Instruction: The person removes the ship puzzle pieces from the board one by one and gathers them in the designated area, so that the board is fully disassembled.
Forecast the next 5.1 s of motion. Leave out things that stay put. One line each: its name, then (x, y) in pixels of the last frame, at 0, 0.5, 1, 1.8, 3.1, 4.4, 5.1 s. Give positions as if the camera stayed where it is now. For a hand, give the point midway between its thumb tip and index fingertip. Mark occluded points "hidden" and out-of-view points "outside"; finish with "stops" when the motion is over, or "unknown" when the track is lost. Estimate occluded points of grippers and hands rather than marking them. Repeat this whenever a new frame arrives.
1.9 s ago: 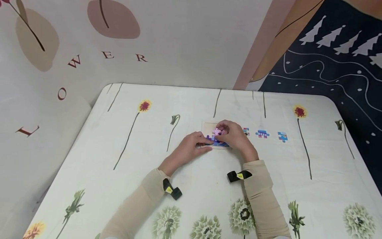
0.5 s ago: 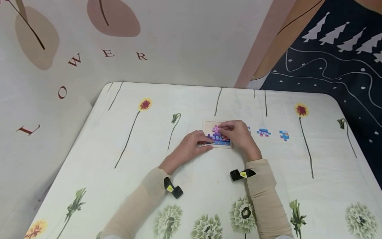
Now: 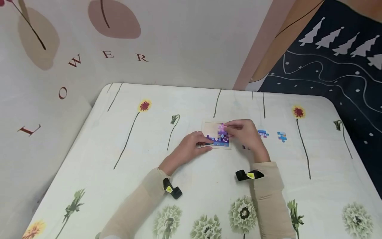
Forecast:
pink puzzle piece: (222, 128) (262, 143) stops
right hand: (220, 127) (259, 142) (262, 144) (261, 143) (216, 136) (217, 135) (221, 132)

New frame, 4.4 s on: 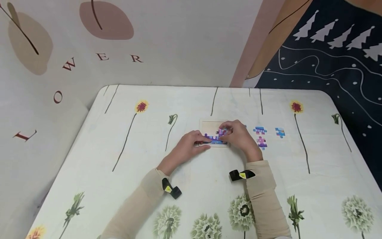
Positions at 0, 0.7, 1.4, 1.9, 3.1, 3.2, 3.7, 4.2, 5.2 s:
purple and pink edge puzzle piece: (222, 132) (223, 131) (234, 130) (281, 142) (283, 144) stops
right hand: (214, 134) (218, 130) (233, 128) (279, 137) (281, 141) (281, 142) (280, 140) (208, 126) (201, 134)

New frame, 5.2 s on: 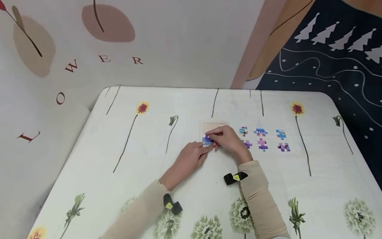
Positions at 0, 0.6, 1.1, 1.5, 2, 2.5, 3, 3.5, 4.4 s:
blue corner puzzle piece with orange spot: (207, 140) (206, 140) (207, 140) (207, 140) (207, 139) (207, 140) (206, 139) (227, 139) (246, 157)
right hand: (202, 135) (202, 135) (202, 135) (203, 134) (202, 134) (202, 135) (201, 136) (222, 135) (242, 154)

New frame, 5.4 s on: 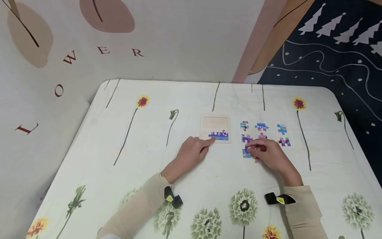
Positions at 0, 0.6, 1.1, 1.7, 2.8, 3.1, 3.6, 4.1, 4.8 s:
blue edge puzzle piece with ship windows: (215, 136) (215, 136) (213, 136) (213, 136) (215, 135) (215, 134) (215, 134) (215, 135) (227, 135)
right hand: (243, 149) (229, 138) (207, 130) (208, 134) (208, 136) (208, 134) (208, 135) (211, 133) (227, 131)

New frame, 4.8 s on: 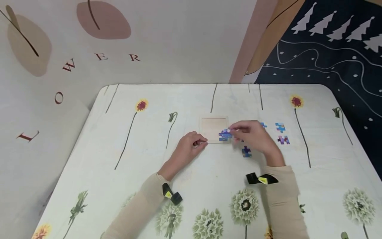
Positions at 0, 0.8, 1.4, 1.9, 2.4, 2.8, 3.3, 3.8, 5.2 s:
blue edge puzzle piece with ship windows: (226, 135) (263, 152) stops
right hand: (226, 131) (261, 148) (261, 149) (253, 143) (213, 137) (216, 137) (216, 135) (217, 136) (219, 133)

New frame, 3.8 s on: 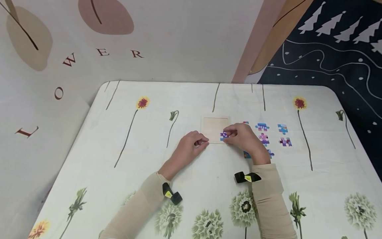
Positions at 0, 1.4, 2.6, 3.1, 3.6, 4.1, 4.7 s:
corner puzzle piece with life ring: (225, 135) (225, 136) (287, 153) (289, 155) stops
right hand: (219, 136) (221, 133) (284, 149) (286, 151) (286, 151) (288, 154) (288, 155)

